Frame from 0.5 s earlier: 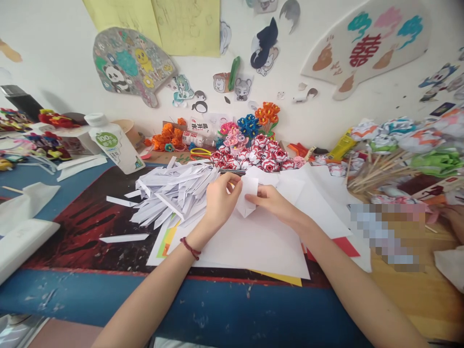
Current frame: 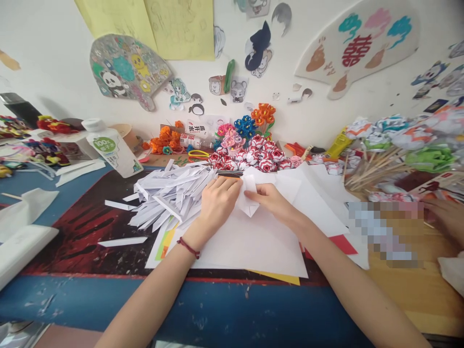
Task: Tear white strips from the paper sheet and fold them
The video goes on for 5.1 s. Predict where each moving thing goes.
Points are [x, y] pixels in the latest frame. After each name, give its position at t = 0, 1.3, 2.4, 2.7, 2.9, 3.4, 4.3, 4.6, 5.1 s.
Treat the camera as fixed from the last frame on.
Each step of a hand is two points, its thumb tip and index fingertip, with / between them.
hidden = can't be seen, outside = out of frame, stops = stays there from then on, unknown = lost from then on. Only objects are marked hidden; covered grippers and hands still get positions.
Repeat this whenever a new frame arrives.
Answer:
small folded white paper: [249, 194] [250, 196] [255, 197] [255, 198] [253, 198] [252, 198] [264, 191] [255, 184] [251, 175]
right hand: [243, 192]/[243, 198] [245, 194]/[249, 202] [247, 190]/[252, 199] [247, 191]/[255, 200] [246, 193]/[254, 202] [246, 192]/[251, 201] [258, 182]/[267, 192] [252, 186]/[254, 191] [248, 188]/[248, 193]

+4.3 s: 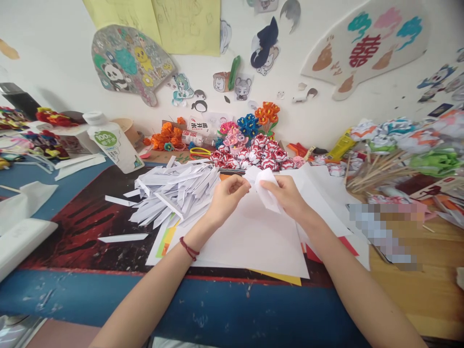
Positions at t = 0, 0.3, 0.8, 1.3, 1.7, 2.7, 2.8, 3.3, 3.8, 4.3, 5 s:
small folded white paper: [268, 190] [259, 183] [255, 174] [246, 175] [245, 174] [248, 170] [248, 168] [249, 169] [251, 171] [256, 175] [256, 175]
right hand: [262, 182]/[271, 192] [257, 185]/[258, 190] [252, 186]/[251, 192] [257, 183]/[258, 192] [257, 182]/[256, 191] [258, 182]/[257, 189] [258, 182]/[257, 189] [256, 184]/[255, 191] [254, 189]/[253, 193] stops

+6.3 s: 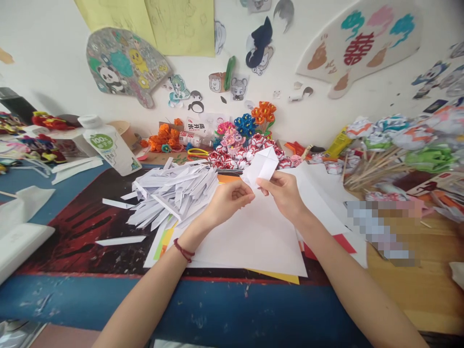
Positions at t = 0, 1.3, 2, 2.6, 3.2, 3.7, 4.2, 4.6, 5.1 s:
small folded white paper: [260, 167] [264, 180] [248, 190] [243, 196] stops
left hand: [257, 196]/[252, 197] [251, 187]/[248, 192] [235, 184]/[234, 191] [232, 197]/[234, 194] [231, 195]/[237, 194] [231, 195]/[237, 198] [238, 201]/[233, 204] stops
right hand: [259, 180]/[260, 184] [253, 188]/[252, 187] [256, 182]/[254, 184] [251, 197]/[250, 194] [254, 197]/[248, 195] [256, 197]/[252, 202] [253, 200]/[251, 204] [253, 200]/[254, 205] [253, 202]/[254, 208]

